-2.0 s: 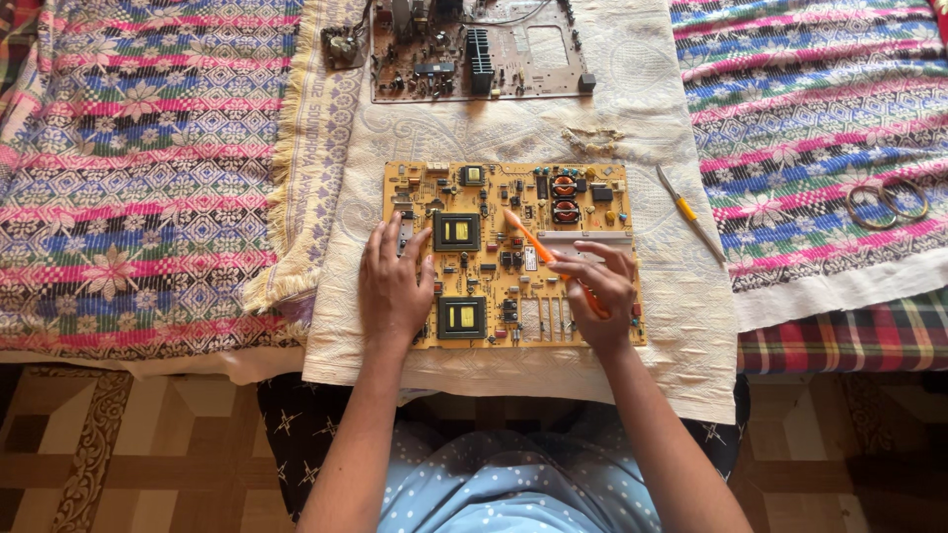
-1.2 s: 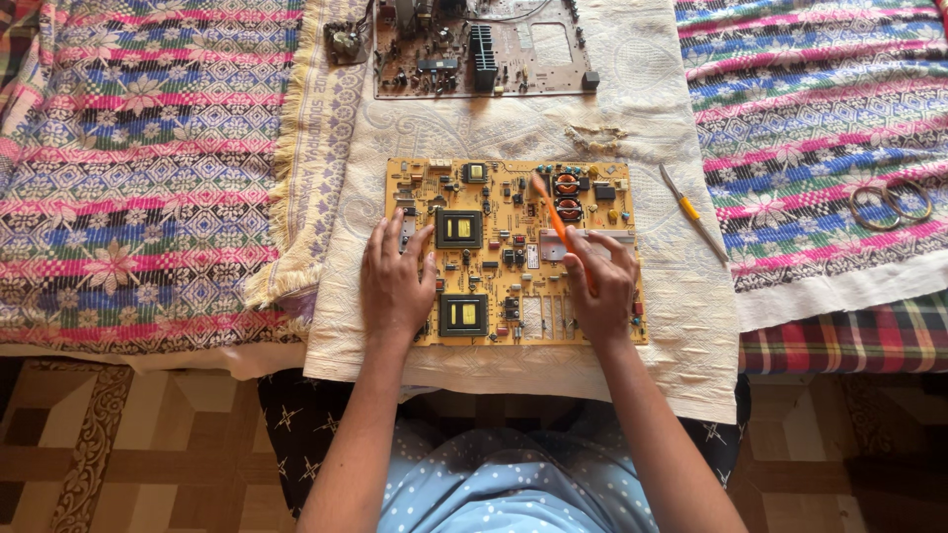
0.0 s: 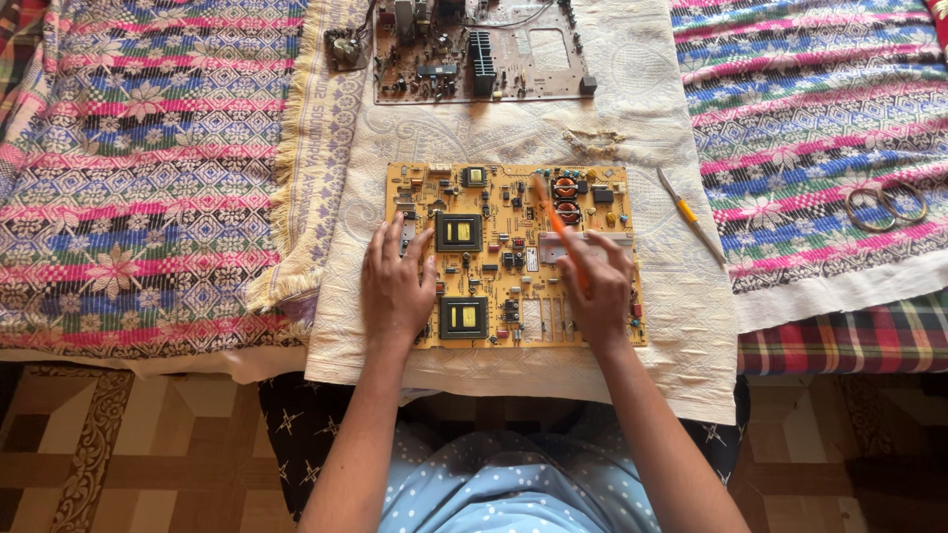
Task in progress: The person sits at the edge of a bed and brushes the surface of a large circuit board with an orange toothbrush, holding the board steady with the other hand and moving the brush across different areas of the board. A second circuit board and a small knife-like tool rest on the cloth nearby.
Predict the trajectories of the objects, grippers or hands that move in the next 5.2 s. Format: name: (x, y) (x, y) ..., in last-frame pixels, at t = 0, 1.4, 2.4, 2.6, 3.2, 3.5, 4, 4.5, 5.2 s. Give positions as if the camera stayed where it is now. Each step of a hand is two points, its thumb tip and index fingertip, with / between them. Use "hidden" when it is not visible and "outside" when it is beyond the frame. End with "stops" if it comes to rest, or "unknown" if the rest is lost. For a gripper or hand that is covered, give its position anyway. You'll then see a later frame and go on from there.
orange toothbrush: (561, 232) (564, 237) (552, 236) (559, 231) (560, 237) (563, 254) (558, 266) (561, 248) (571, 246)
right hand: (562, 258)/(567, 232) (569, 257)/(572, 241) (553, 262)/(559, 234) (555, 260)/(565, 229) (573, 257)/(570, 241) (587, 268)/(574, 255) (572, 281)/(563, 266) (571, 272)/(573, 250) (577, 272)/(582, 248)

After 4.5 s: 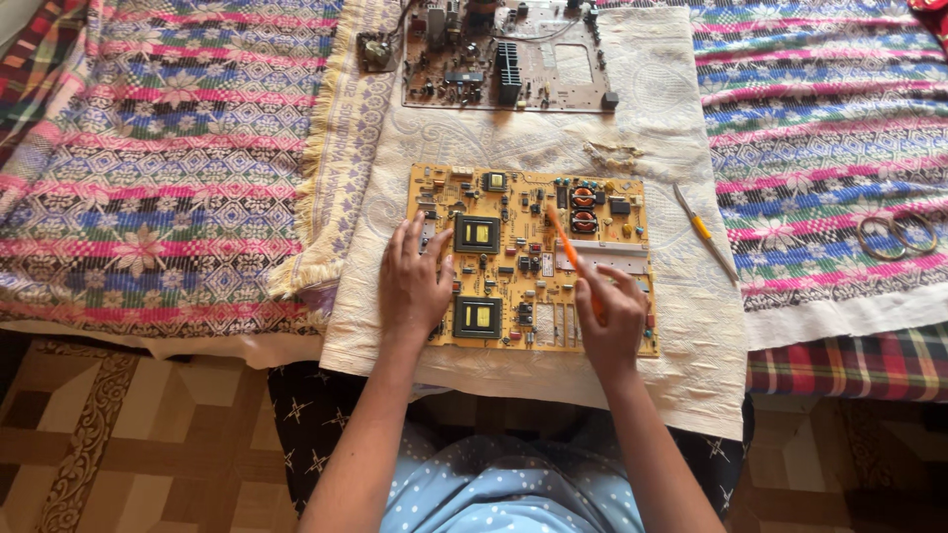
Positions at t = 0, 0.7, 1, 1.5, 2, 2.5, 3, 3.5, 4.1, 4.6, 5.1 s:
orange toothbrush: (573, 258) (583, 256) (583, 271) (588, 232) (610, 237) (598, 238) (609, 235) (596, 237) (608, 233) (608, 238) (592, 243)
right hand: (581, 281)/(584, 260) (587, 282)/(593, 259) (590, 298)/(594, 276) (604, 256)/(601, 237) (624, 259)/(620, 242) (611, 261)/(606, 247) (619, 255)/(616, 241) (604, 255)/(602, 242) (611, 255)/(613, 242) (610, 256)/(607, 243) (600, 271)/(594, 251)

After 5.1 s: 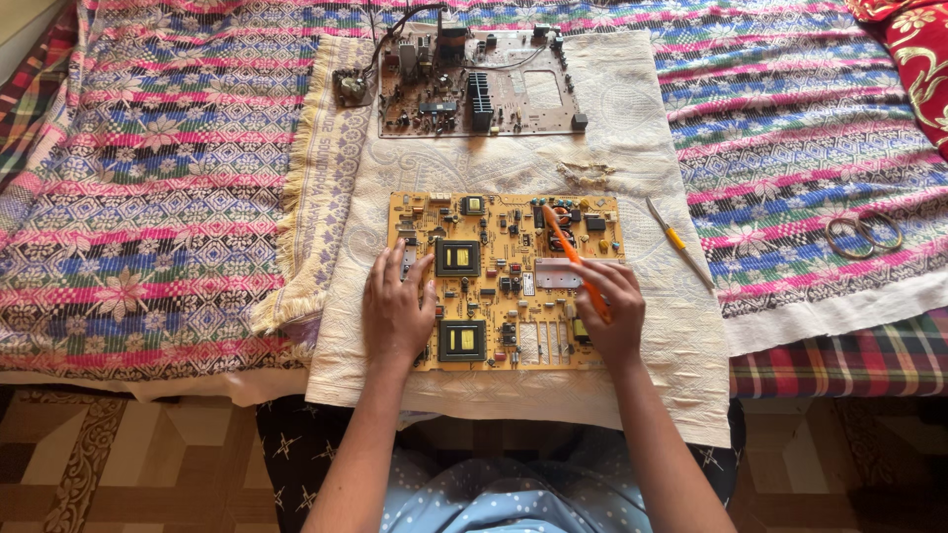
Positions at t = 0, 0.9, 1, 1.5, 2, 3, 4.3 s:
orange toothbrush: (575, 259) (574, 256) (575, 256) (586, 253) (576, 257) (586, 271) (596, 282)
right hand: (584, 285)/(577, 267) (582, 279)/(579, 258) (584, 278)/(581, 258) (592, 281)/(593, 252) (589, 278)/(584, 259) (605, 287)/(593, 273) (602, 306)/(594, 298)

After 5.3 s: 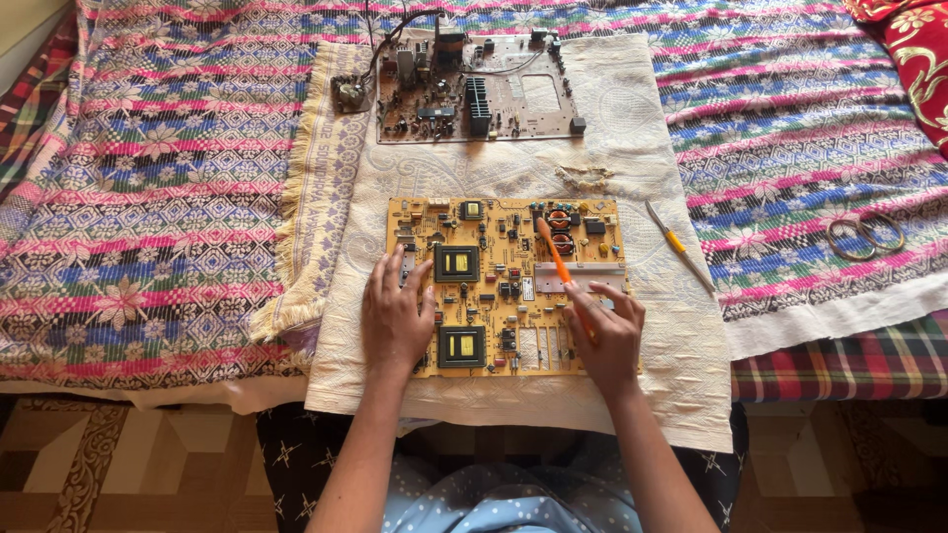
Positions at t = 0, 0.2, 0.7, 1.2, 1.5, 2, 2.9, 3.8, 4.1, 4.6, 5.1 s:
orange toothbrush: (566, 278) (586, 268) (599, 259) (613, 260) (628, 260) (603, 260) (592, 266) (590, 262) (596, 271) (597, 280) (610, 265)
right hand: (566, 306)/(570, 287) (586, 296)/(595, 276) (592, 291)/(604, 269) (600, 288)/(618, 267) (606, 293)/(630, 265) (591, 289)/(604, 268) (590, 302)/(596, 271) (585, 299)/(593, 272) (602, 304)/(603, 278) (610, 313)/(605, 288) (614, 297)/(616, 276)

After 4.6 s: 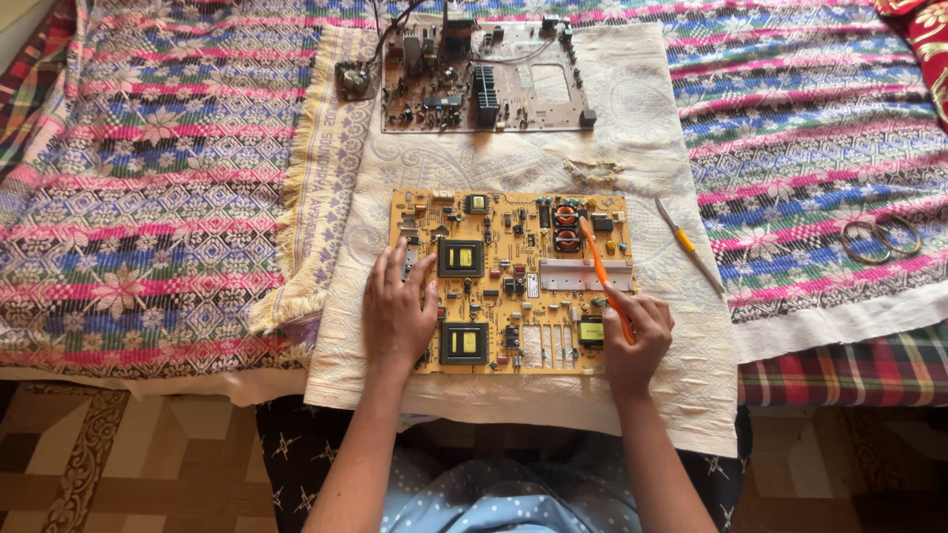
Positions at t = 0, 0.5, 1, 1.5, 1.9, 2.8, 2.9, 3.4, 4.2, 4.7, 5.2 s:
orange toothbrush: (603, 277) (616, 261) (621, 261) (611, 257) (502, 257) (471, 244) (447, 241) (427, 262) (423, 240) (424, 253) (380, 255)
left hand: (431, 283)/(427, 254) (432, 283)/(428, 254) (432, 281)/(428, 252) (434, 280)/(429, 251) (437, 279)/(434, 251) (478, 261)/(494, 266) (456, 257)/(478, 262) (425, 274)/(417, 260) (418, 252)/(422, 241) (417, 264)/(419, 246) (375, 271)/(372, 250)
right hand: (615, 311)/(610, 286) (619, 294)/(622, 273) (620, 291)/(625, 268) (599, 277)/(611, 259) (497, 296)/(504, 270) (481, 309)/(492, 263) (495, 307)/(502, 265) (575, 282)/(582, 260) stops

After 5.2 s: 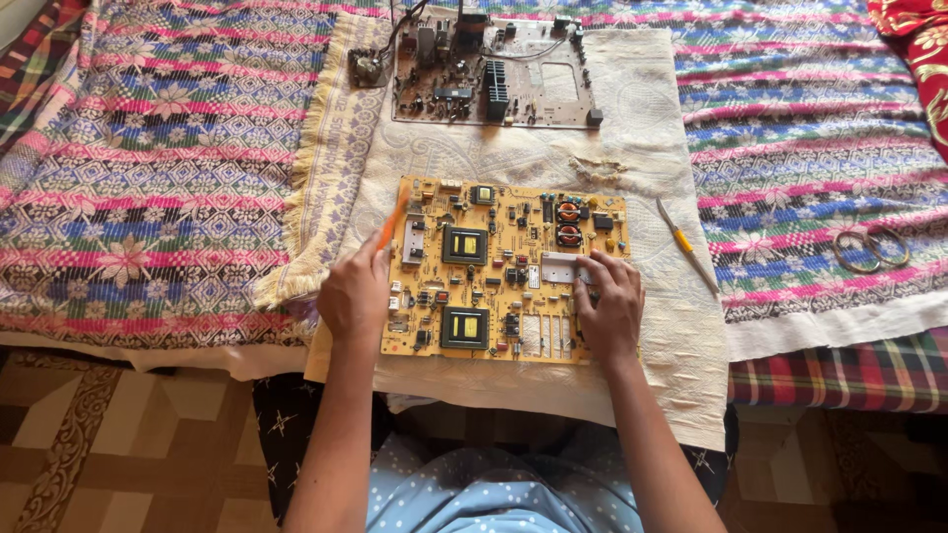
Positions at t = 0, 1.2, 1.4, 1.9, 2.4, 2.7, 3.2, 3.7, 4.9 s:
orange toothbrush: (382, 243) (424, 244) (440, 244) (420, 239) (450, 251) (447, 272) (440, 257) (464, 268) (410, 266)
left hand: (376, 258)/(374, 238) (409, 255)/(418, 240) (431, 251)/(437, 237) (413, 252)/(417, 238) (442, 262)/(449, 249) (443, 291)/(446, 276) (436, 284)/(426, 247) (458, 290)/(462, 267) (402, 285)/(402, 262)

